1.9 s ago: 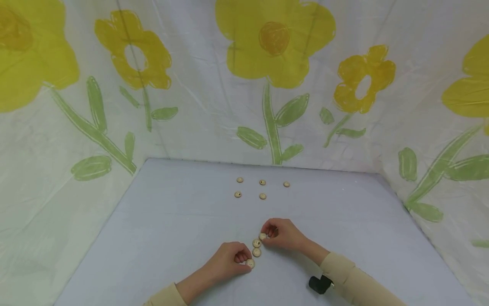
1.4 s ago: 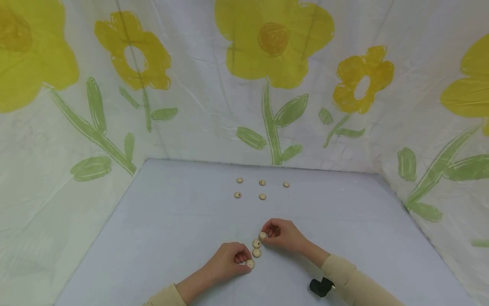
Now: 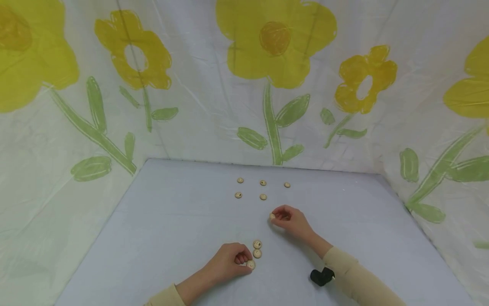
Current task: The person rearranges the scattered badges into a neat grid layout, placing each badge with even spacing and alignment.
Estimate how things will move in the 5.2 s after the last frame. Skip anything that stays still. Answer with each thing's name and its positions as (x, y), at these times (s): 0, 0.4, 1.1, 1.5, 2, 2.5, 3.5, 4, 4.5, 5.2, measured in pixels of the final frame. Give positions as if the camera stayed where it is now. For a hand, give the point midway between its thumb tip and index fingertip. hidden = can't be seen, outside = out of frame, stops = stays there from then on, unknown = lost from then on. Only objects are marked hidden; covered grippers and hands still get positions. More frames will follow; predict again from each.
round wooden badge: (272, 217) (276, 210) (282, 205) (286, 201) stops
right hand: (270, 218) (274, 212) (280, 206) (284, 203) (287, 200) (287, 199) (288, 199) (288, 199) (287, 201) (281, 210)

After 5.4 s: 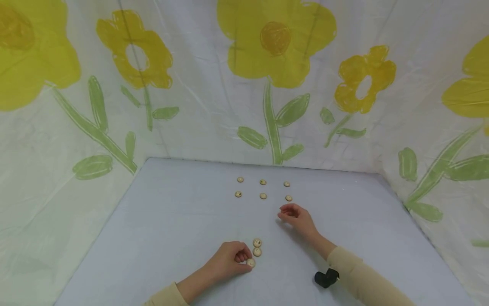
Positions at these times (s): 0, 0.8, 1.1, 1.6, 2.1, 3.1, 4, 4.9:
right hand: (278, 213) (268, 227) (264, 234) (259, 244) (256, 249) (254, 252) (255, 251) (257, 245)

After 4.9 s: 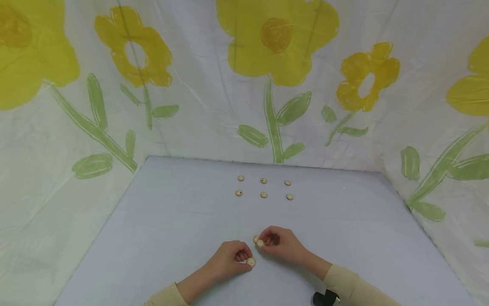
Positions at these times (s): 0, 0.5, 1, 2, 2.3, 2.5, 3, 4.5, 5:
round wooden badge: (260, 243) (260, 233) (255, 224) (246, 214) (244, 212) (242, 212) (238, 211) stops
right hand: (257, 244) (257, 234) (252, 224) (243, 214) (240, 213) (240, 212) (235, 212) stops

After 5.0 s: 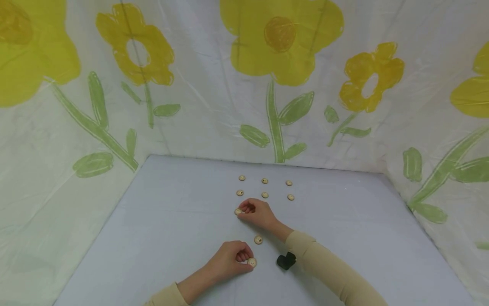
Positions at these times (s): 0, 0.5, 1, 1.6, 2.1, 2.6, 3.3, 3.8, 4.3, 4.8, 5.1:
right hand: (236, 212) (239, 211) (248, 218) (252, 228) (255, 234) (256, 237) (254, 241) (254, 241) (255, 241) (254, 240) (254, 237)

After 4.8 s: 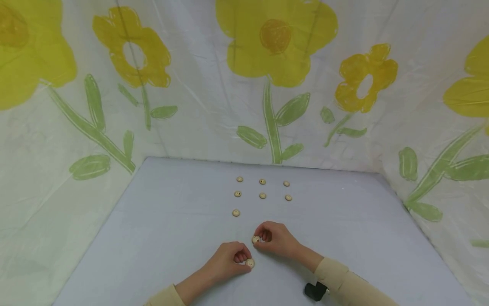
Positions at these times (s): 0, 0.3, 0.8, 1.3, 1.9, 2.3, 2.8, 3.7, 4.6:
round wooden badge with dark mark: (256, 240) (256, 237) (258, 229) (261, 221) (263, 215) stops
right hand: (252, 241) (252, 238) (255, 230) (258, 221) (259, 215) (260, 215) (260, 214) (261, 215) (266, 219)

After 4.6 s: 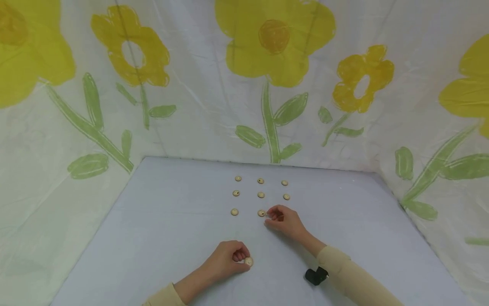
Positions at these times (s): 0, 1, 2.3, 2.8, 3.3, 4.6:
round wooden badge: (249, 262) (249, 261) (249, 261) (249, 260) (257, 250) (282, 222)
left hand: (246, 262) (247, 263) (246, 262) (246, 262) (254, 250) (279, 223)
right hand: (264, 218) (271, 236) (275, 267) stops

